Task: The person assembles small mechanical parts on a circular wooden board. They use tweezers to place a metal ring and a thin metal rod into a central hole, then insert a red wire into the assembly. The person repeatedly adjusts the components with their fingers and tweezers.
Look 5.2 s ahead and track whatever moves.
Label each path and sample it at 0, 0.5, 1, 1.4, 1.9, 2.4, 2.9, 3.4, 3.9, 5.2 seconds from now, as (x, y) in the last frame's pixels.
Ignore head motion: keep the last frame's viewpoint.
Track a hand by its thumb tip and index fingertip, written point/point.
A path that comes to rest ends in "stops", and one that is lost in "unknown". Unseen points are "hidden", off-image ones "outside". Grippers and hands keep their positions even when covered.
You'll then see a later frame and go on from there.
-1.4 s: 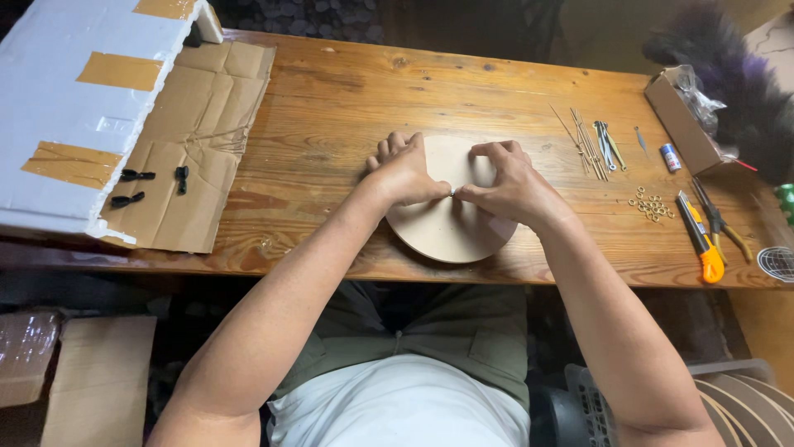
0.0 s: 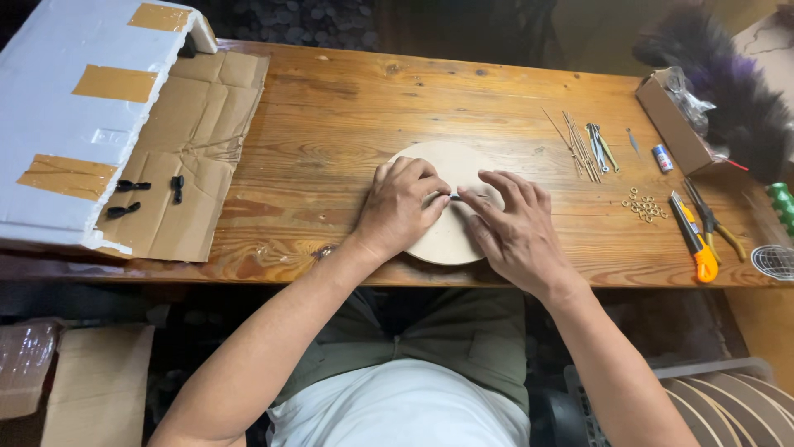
long black clock hand: hidden hidden hidden hidden hidden hidden (611, 114) (468, 90) (431, 118) (436, 129)
left hand: (445, 201)/(445, 197) (443, 202)/(446, 193) (402, 152)/(380, 175) (323, 112)/(325, 99) (338, 125)/(342, 116) (343, 128)/(349, 121) (352, 127)/(360, 119) (458, 125)/(455, 125) (441, 110)/(439, 131) (456, 133)/(451, 157)
right hand: (472, 219)/(460, 198) (509, 216)/(511, 194) (564, 189)/(567, 195) (633, 157)/(639, 155) (612, 164)/(622, 164) (629, 159)/(637, 165) (620, 135)/(627, 128) (492, 118)/(506, 106) (455, 148)/(469, 137) (467, 161)/(457, 168)

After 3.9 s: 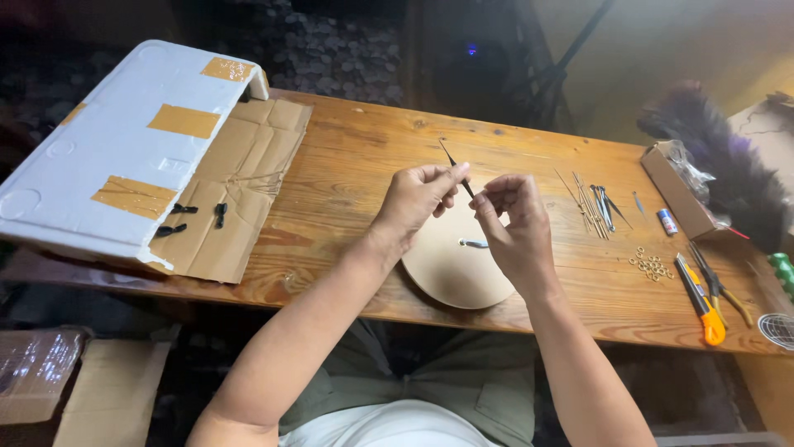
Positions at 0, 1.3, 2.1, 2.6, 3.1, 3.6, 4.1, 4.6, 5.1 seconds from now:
long black clock hand: (457, 170) (460, 180) (458, 188) (458, 192) (467, 193) (465, 193) (482, 202) (481, 234) (483, 241)
left hand: (466, 164)/(462, 181) (478, 185)/(472, 205) (487, 198)/(480, 213) (487, 199)/(481, 214) (485, 193)/(482, 211) (482, 195)/(483, 212) (493, 215)/(483, 232) (485, 238)/(471, 246) (473, 234)/(467, 246)
right hand: (477, 198)/(490, 189) (487, 211)/(477, 215) (486, 209)/(484, 213) (484, 208)/(483, 213) (491, 206)/(480, 212) (491, 206)/(478, 213) (499, 215)/(488, 190) (484, 238)/(485, 237) (493, 244)/(492, 240)

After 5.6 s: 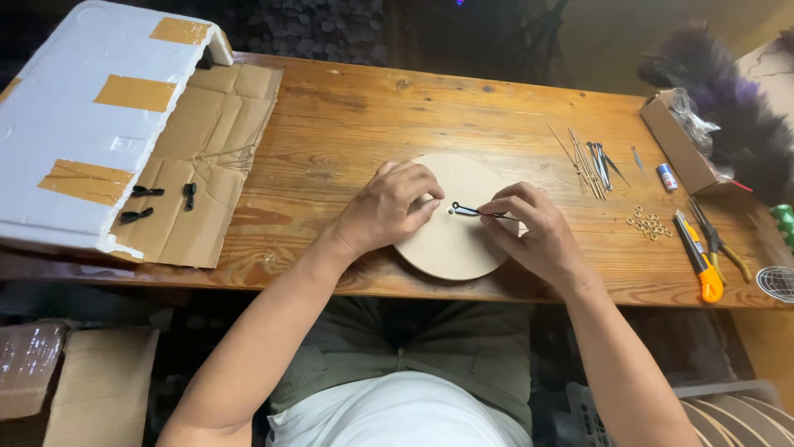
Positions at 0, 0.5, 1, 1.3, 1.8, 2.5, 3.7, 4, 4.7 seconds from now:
right hand: (485, 218)/(482, 210) (484, 219)/(481, 214) (483, 221)/(478, 214) (476, 216)/(476, 209) (461, 211)/(463, 205) stops

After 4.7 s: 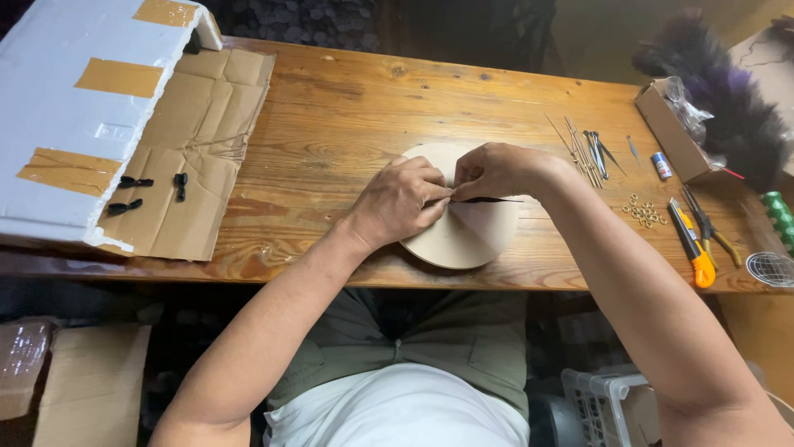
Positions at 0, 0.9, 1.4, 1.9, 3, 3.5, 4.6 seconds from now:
right hand: (454, 198)/(462, 193) (485, 185)/(480, 174) (512, 212)/(514, 187) (501, 217)/(494, 201) (498, 227)/(468, 206) stops

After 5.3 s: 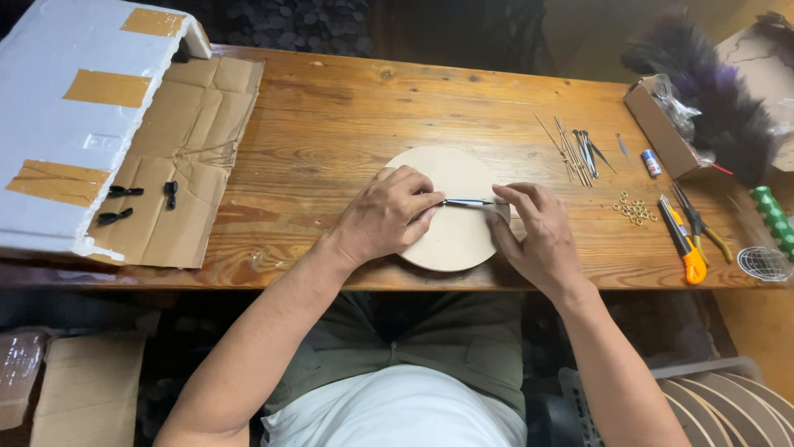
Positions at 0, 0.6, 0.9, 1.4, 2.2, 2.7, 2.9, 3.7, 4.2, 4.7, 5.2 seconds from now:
round wooden clock board: (444, 207) (444, 207) (444, 207) (444, 207) (444, 207) (444, 207) (444, 207) (444, 207) (449, 187) stops
short black clock hand: (464, 204) hidden hidden hidden hidden hidden hidden (460, 203) (460, 180) stops
long black clock hand: (471, 201) (471, 203) (472, 202) (471, 200) (470, 199) (470, 201) (470, 201) (473, 199) (473, 175) stops
left hand: (433, 213)/(437, 204) (447, 213)/(448, 201) (453, 207)/(450, 203) (452, 207)/(447, 203) (452, 208)/(449, 202) (442, 209)/(448, 196) (442, 207)/(447, 197) (403, 267)/(404, 171) (396, 221)/(385, 146) (399, 219)/(389, 151) (399, 218)/(391, 159)
right hand: (494, 218)/(492, 188) (482, 212)/(485, 201) (484, 210)/(486, 200) (485, 205)/(488, 197) (484, 206)/(485, 196) (484, 209)/(483, 196) (488, 211)/(484, 192) (514, 217)/(516, 191) (522, 194)/(526, 169) (525, 190)/(512, 168) (521, 191)/(506, 174)

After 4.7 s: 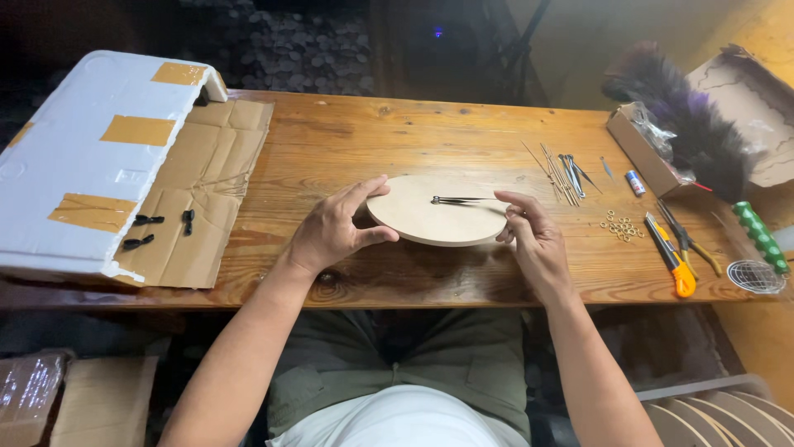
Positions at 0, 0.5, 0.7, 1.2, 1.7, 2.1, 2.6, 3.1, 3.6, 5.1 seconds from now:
round wooden clock board: (440, 210) (440, 209) (439, 208) (439, 224) stops
short black clock hand: (453, 202) (452, 202) (451, 203) (453, 219) hidden hidden hidden hidden hidden hidden
long black clock hand: (464, 199) (463, 200) (462, 199) (464, 215) stops
left hand: (396, 240)/(386, 179) (396, 239)/(388, 186) (396, 238)/(389, 189) (402, 270)/(401, 216) (410, 285)/(404, 229) (434, 225)/(434, 212) (482, 225)/(479, 216) (486, 224)/(482, 222) (483, 224)/(483, 221) (434, 238)/(437, 228)
right hand: (513, 211)/(500, 191) (509, 212)/(494, 197) (511, 211)/(497, 198) (502, 225)/(501, 204) (503, 220)/(500, 209) (497, 216)/(496, 212) (497, 219)/(496, 217) (493, 223)/(498, 222) (495, 221)/(496, 219) (486, 244)/(479, 217)

